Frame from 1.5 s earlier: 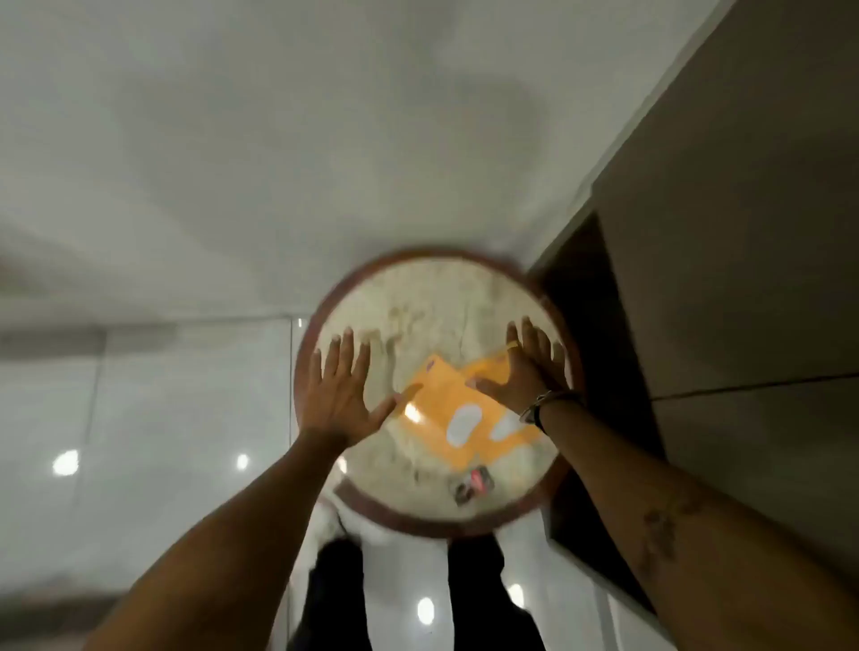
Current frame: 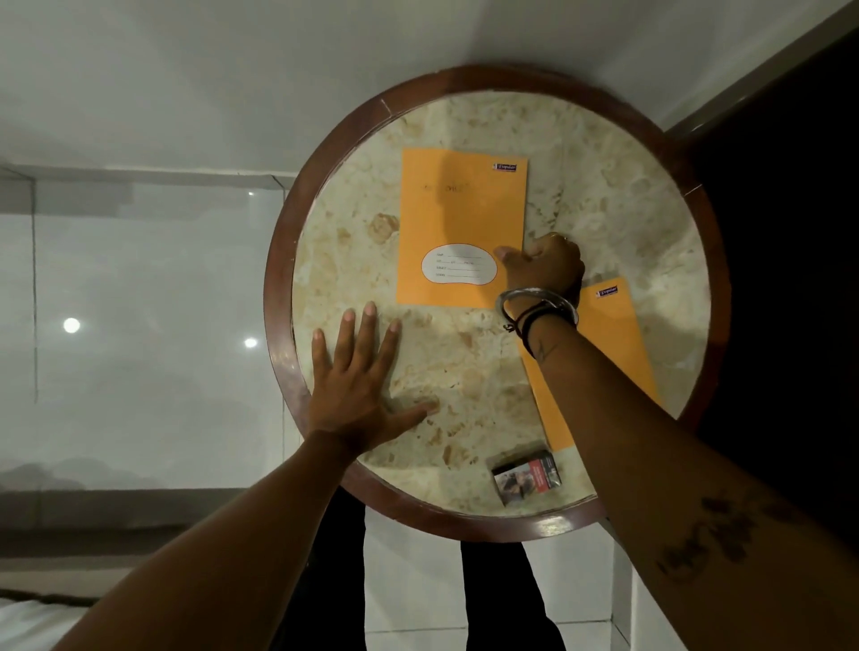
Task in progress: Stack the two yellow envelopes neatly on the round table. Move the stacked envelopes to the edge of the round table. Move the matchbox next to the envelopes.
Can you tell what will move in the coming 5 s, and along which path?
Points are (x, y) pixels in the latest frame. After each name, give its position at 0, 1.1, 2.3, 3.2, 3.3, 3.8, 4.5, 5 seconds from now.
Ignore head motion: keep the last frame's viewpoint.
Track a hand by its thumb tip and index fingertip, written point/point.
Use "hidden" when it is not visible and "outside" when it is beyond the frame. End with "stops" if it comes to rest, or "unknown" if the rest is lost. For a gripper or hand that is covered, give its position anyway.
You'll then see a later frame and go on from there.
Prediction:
yellow envelope with white label: (462, 228) (463, 210) hidden (544, 246) (549, 261) hidden hidden hidden
yellow envelope with white label: (595, 360) (663, 264) (449, 215) (553, 265) (553, 282) (575, 227) (613, 202) (616, 203)
left hand: (431, 401)/(387, 318) (435, 403)/(390, 319) (434, 401)/(389, 319) (517, 273)/(482, 237) (509, 289)/(488, 264) (533, 224)/(523, 227) (588, 191)/(543, 212) (421, 351)/(364, 280)
right hand: (495, 242)/(516, 262) (718, 253)/(724, 238) (447, 207)/(506, 183) (569, 281)/(590, 253) (557, 290)/(577, 262) (607, 248)/(622, 223) (649, 210)/(671, 210) (547, 513)/(522, 449)

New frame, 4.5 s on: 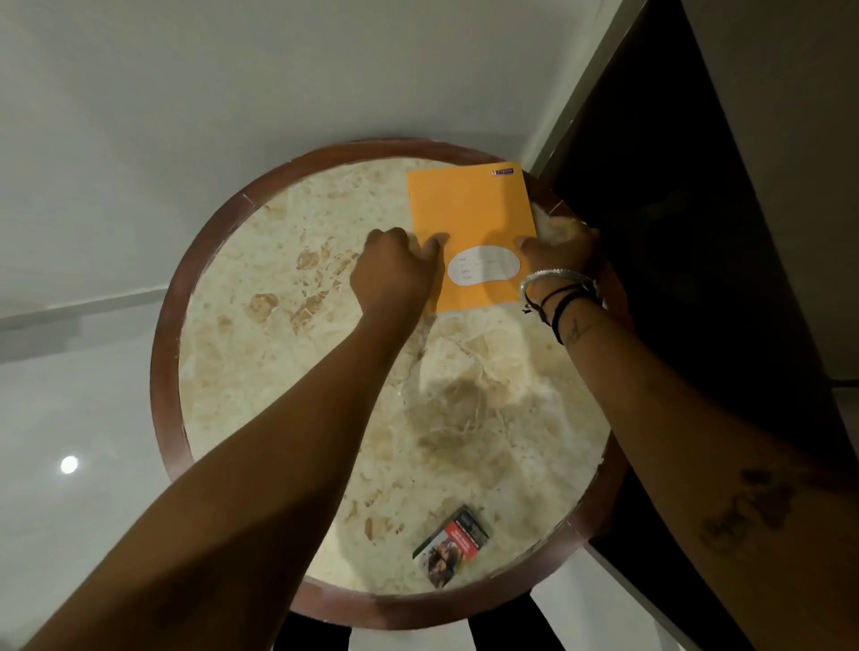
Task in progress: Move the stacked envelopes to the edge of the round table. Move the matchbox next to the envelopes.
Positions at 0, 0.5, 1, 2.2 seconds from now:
black and red matchbox: (451, 545) (451, 545) (396, 411) (316, 208)
left hand: (439, 232)/(410, 261) (314, 423)/(248, 364) stops
right hand: (510, 236)/(538, 231) (483, 578)/(442, 507) (391, 433)/(423, 421) (324, 309)/(369, 311)

